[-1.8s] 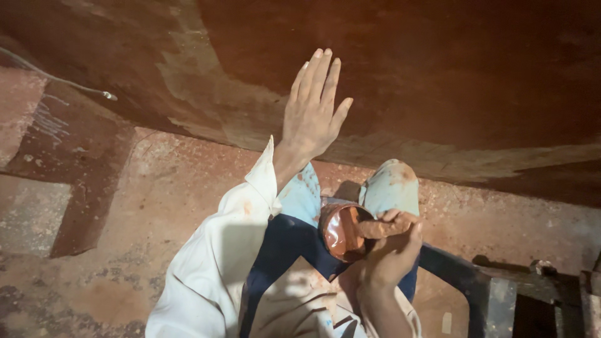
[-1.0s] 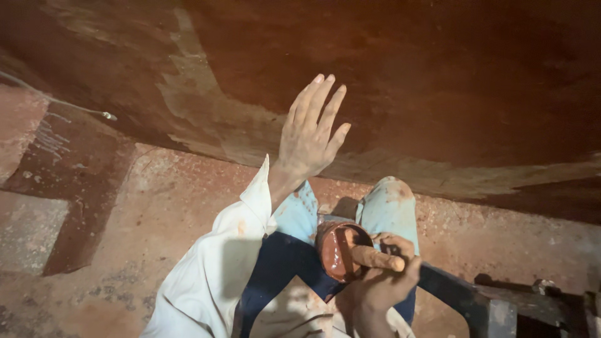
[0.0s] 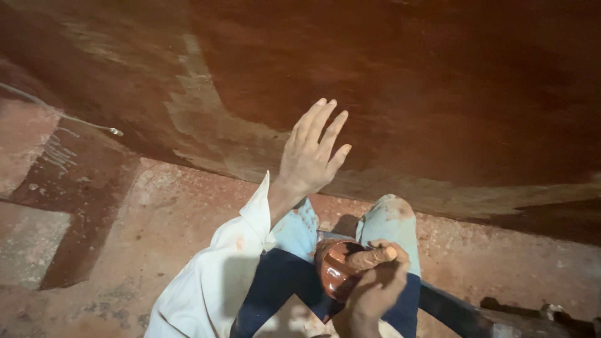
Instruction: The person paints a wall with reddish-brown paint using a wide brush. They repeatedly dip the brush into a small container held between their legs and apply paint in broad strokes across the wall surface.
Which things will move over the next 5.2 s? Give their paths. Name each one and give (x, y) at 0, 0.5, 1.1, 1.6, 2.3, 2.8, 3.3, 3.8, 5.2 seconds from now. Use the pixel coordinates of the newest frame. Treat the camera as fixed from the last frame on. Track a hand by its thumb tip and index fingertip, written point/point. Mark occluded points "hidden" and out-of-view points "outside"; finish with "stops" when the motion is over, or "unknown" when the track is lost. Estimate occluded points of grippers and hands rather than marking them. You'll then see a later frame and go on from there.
wide paintbrush with wooden handle: (361, 260) (362, 271) (357, 273) (364, 257) (376, 268) (378, 288) (380, 297) (388, 294) (424, 256)
right hand: (411, 267)/(389, 247) (398, 242)/(363, 264) (386, 250)/(360, 265) (414, 264)/(387, 243) (389, 259)/(386, 273) (412, 279)/(409, 301) (416, 286)/(414, 311) (427, 282)/(427, 304) (493, 249)/(465, 275)

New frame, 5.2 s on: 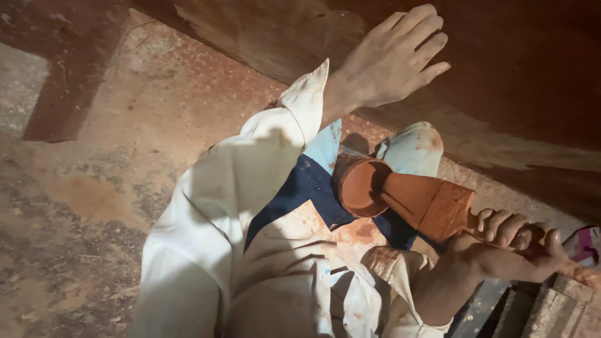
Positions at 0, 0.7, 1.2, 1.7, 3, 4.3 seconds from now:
wide paintbrush with wooden handle: (470, 223) (474, 219) (475, 210) (487, 194) (466, 215) (471, 205)
left hand: (446, 69)/(441, 34) (447, 66)/(441, 32) (446, 67)/(439, 34) (449, 68)/(442, 36) (346, 227)/(341, 222) (353, 226)/(355, 220)
right hand: (563, 238)/(511, 254) (568, 239)/(520, 248) (570, 224)/(528, 232) (589, 215)/(535, 223) (532, 222)/(500, 237) (527, 190)/(507, 214)

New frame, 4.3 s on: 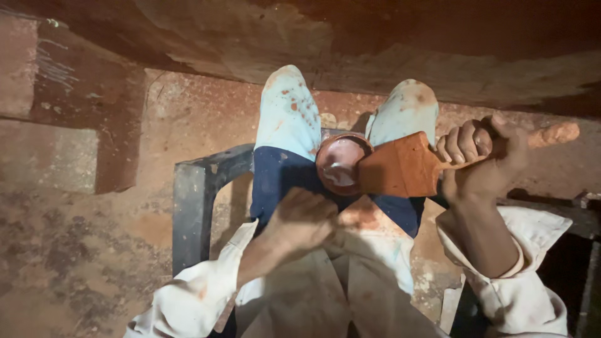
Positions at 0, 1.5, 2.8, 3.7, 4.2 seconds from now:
wide paintbrush with wooden handle: (443, 160) (461, 145) (429, 149) (415, 182) (416, 72)
left hand: (329, 220)/(329, 213) (320, 158)/(319, 151) (316, 157)/(324, 149) (316, 170)/(324, 150) (318, 51)/(314, 45)
right hand: (501, 122)/(491, 156) (559, 118)/(524, 151) (480, 132)/(480, 132) (430, 199)/(427, 172) (409, 105)/(393, 109)

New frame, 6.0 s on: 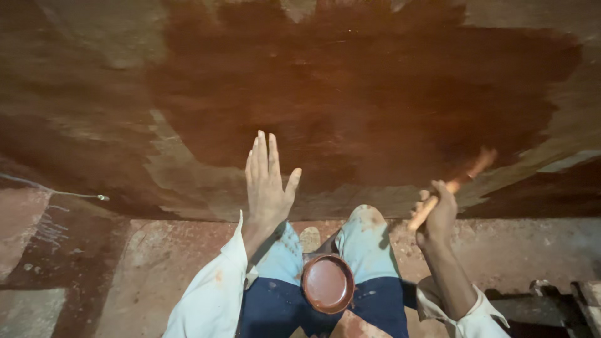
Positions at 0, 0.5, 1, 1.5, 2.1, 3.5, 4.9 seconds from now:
wide paintbrush with wooden handle: (453, 186) (349, 189) (480, 190) (347, 193) (459, 197) (378, 125) (328, 208)
right hand: (439, 182)/(433, 182) (348, 206)/(335, 197) (473, 194)/(458, 191) (347, 208)/(336, 208) (452, 192)/(439, 194) (385, 167)/(377, 139) (326, 237)/(332, 206)

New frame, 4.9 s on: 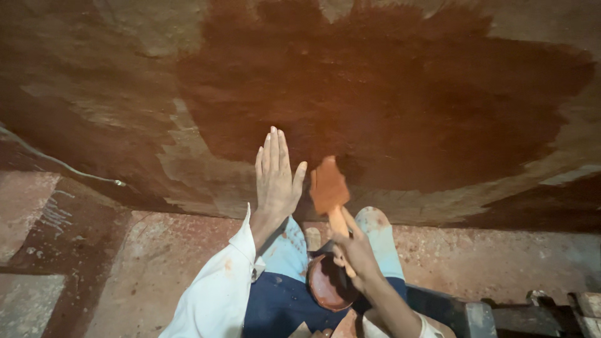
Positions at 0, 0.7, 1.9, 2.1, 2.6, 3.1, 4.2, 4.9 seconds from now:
wide paintbrush with wooden handle: (335, 208) (459, 202) (409, 194) (361, 198) (466, 201) (382, 192) (375, 188) (431, 190)
right hand: (333, 236)/(339, 206) (432, 218)/(454, 195) (395, 224)/(410, 188) (368, 244)/(364, 195) (443, 214)/(468, 196) (385, 230)/(387, 189) (376, 227)/(383, 188) (413, 213)/(428, 189)

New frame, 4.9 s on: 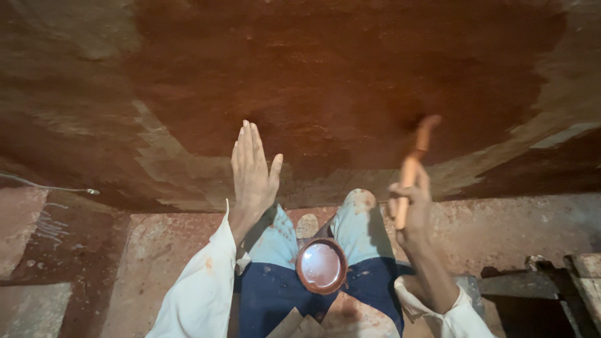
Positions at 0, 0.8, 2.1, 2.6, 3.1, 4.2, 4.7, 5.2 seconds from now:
wide paintbrush with wooden handle: (413, 164) (460, 165) (347, 173) (431, 162) (362, 168) (386, 168) (386, 166) (419, 168)
left hand: (280, 155)/(251, 124) (280, 154)/(253, 122) (289, 156)/(265, 122) stops
right hand: (397, 190)/(412, 163) (438, 187)/(464, 161) (356, 209)/(351, 170) (414, 187)/(436, 160) (368, 205)/(365, 164) (381, 198)/(389, 163) (382, 200)/(390, 163) (401, 193)/(424, 166)

